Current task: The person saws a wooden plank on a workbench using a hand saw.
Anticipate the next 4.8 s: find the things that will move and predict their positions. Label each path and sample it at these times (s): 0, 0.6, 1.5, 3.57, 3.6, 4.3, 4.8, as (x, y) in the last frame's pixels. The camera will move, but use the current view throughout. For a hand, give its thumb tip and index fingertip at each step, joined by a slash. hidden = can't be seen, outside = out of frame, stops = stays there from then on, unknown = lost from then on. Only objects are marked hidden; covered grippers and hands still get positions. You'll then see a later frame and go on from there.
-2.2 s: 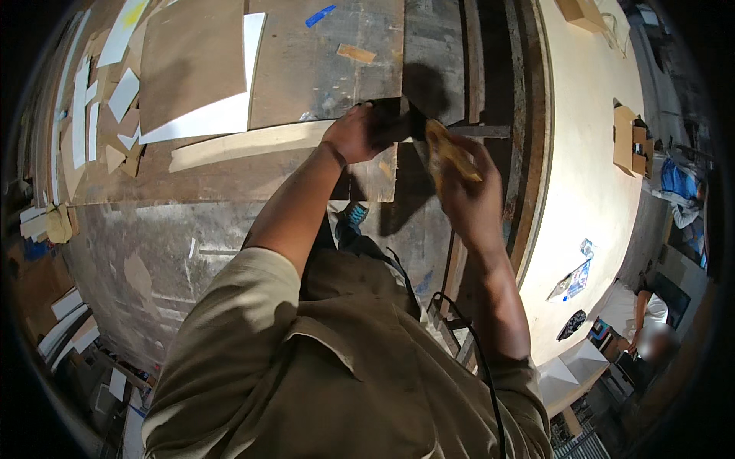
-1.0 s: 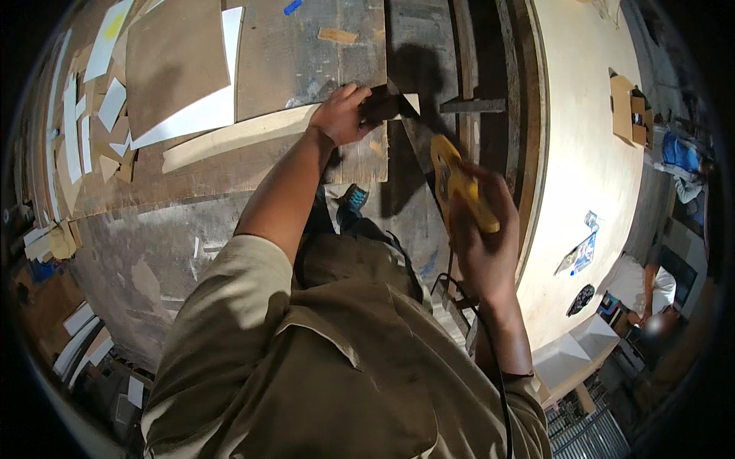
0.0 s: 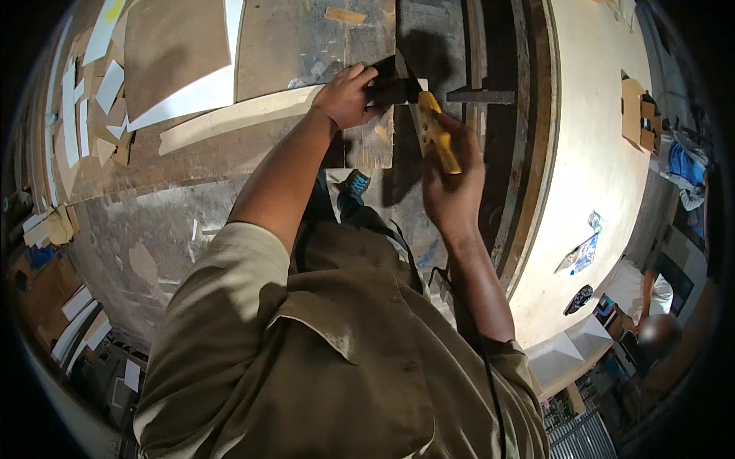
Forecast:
hand saw with yellow handle: (427, 117) (421, 160) (431, 146) (432, 138) (432, 138) (423, 138) (432, 166)
left hand: (367, 109)/(367, 89) (368, 110)/(369, 90) (367, 110)/(367, 86) (371, 109)/(369, 75) (373, 109)/(370, 74) (366, 111)/(367, 88) (370, 111)/(370, 90)
right hand: (434, 159)/(445, 125) (424, 215)/(438, 183) (446, 189)/(461, 155) (448, 177)/(454, 149) (449, 172)/(455, 145) (442, 193)/(452, 160) (442, 223)/(454, 194)

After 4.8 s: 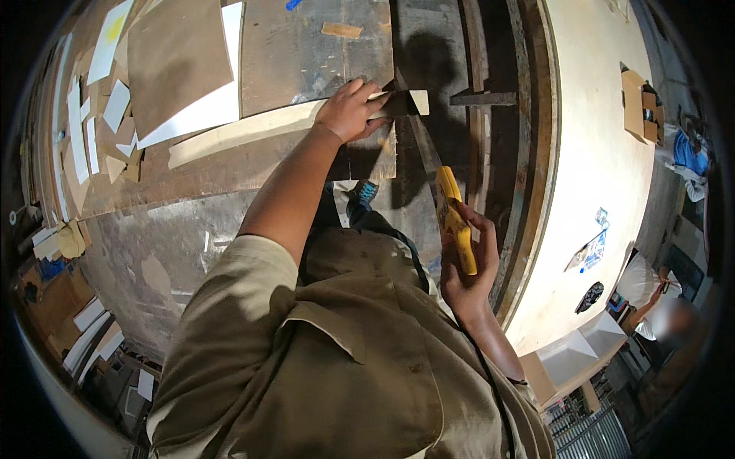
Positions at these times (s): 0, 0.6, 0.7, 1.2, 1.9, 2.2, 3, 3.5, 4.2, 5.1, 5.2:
hand saw with yellow handle: (442, 178) (436, 133) (433, 136) (438, 171) (434, 127) (443, 174) (440, 189) (440, 159) (441, 188) (443, 192) (436, 157)
right hand: (452, 234)/(463, 205) (446, 187)/(456, 157) (443, 196)/(453, 166) (445, 232)/(457, 199) (444, 191)/(456, 155) (451, 226)/(463, 195) (446, 242)/(457, 214) (450, 214)/(462, 182) (451, 239)/(462, 212) (449, 243)/(460, 215) (449, 207)/(459, 180)

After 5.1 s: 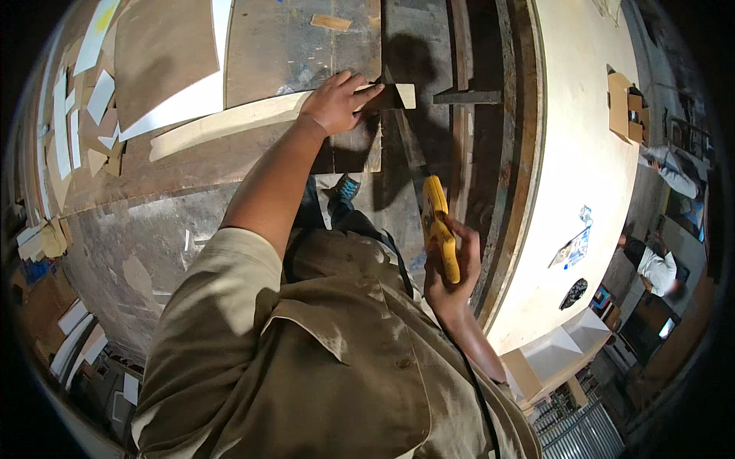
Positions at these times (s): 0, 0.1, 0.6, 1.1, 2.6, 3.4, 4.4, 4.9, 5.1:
hand saw with yellow handle: (428, 184) (422, 149) (418, 132) (428, 132) (430, 116) (429, 111) (436, 129) (436, 123) (420, 109)
long pale wooden plank: (271, 110) (272, 110) (277, 108) (285, 106) (273, 113) stops
left hand: (358, 117)/(375, 89) (358, 118)/(370, 92) (354, 114)/(377, 86) (355, 114)/(364, 88) (373, 110)/(389, 91) (378, 111)/(390, 89) (375, 112)/(384, 95) stops
right hand: (436, 235)/(447, 206) (434, 199)/(445, 171) (427, 189)/(440, 159) (423, 182)/(439, 148) (440, 137)/(449, 114) (457, 99)/(447, 88) (450, 145)/(449, 117) (462, 134)/(456, 107) (439, 113)/(434, 90)

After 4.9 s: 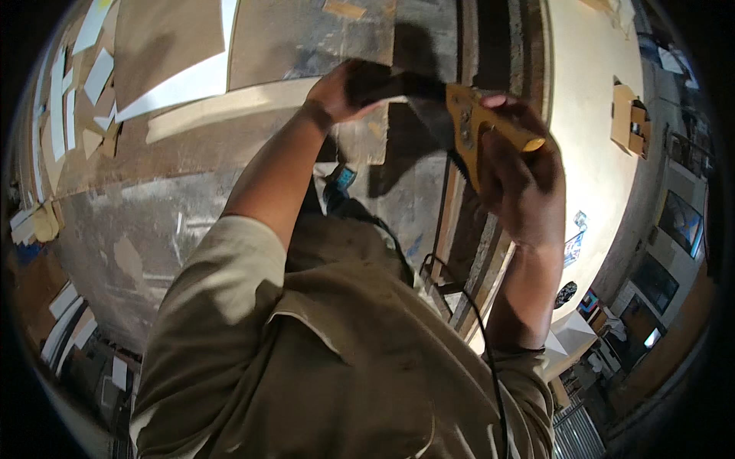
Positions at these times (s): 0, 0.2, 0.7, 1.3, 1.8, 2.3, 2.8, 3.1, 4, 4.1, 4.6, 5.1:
hand saw with yellow handle: (456, 123) (442, 106) (443, 103) (445, 101) (438, 92) (461, 117) (441, 98) (421, 138) (460, 175) (458, 179) (462, 176) (434, 161)
long pale wooden plank: (272, 98) (275, 93) (283, 91) (277, 92) (277, 92) (273, 96) (275, 93) (280, 91) (283, 90) (288, 90) stops
right hand: (481, 137)/(478, 109) (460, 114)/(457, 89) (461, 102)/(456, 80) (468, 96)/(460, 76) (450, 75)/(441, 62) (489, 123)/(481, 102) (455, 100)/(449, 81) (434, 122)/(429, 110) (438, 242)/(467, 199) (435, 247)/(466, 204) (447, 244)/(469, 206) (423, 227)/(444, 196)

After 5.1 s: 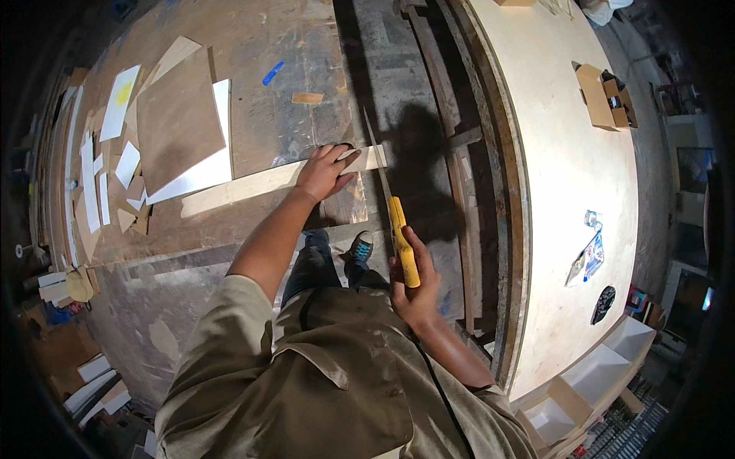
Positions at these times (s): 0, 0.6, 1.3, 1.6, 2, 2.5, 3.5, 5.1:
hand saw with yellow handle: (392, 203) (386, 203) (383, 202) (386, 206) (385, 213) (383, 193) (382, 182) (392, 199)
left hand: (353, 175)/(359, 151) (357, 173)/(362, 146) (358, 174)/(358, 153) (347, 177)/(343, 165) (343, 167)/(344, 161) (339, 166)/(344, 151) (351, 175)/(346, 163) (348, 177)/(348, 155)
right hand: (399, 263)/(408, 230) (388, 263)/(402, 230) (388, 269)/(399, 230) (393, 262)/(406, 228) (388, 279)/(398, 243) (389, 254)/(400, 214) (394, 231)/(402, 197) (396, 248)/(411, 237)

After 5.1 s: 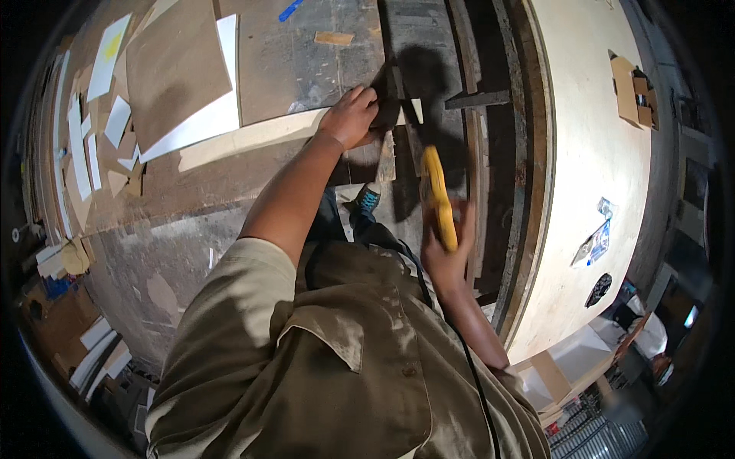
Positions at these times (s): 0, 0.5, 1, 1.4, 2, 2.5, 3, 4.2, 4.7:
hand saw with yellow handle: (427, 162) (416, 153) (421, 211) (419, 200) (434, 200) (432, 198) (427, 177) (427, 137) (427, 164)
left hand: (371, 129)/(373, 105) (371, 125)/(371, 109) (379, 126)/(376, 98) (379, 123)/(378, 95) (380, 127)/(382, 95) (349, 136)/(364, 107) (348, 131)/(365, 108) (352, 131)/(370, 108) (349, 134)/(356, 111)
right hand: (428, 216)/(445, 205) (412, 217)/(432, 195) (417, 261)/(436, 241) (414, 263)/(434, 240) (435, 262)/(450, 243) (431, 254)/(451, 242) (425, 239)/(445, 216) (431, 195)/(449, 177) (431, 220)/(447, 206)

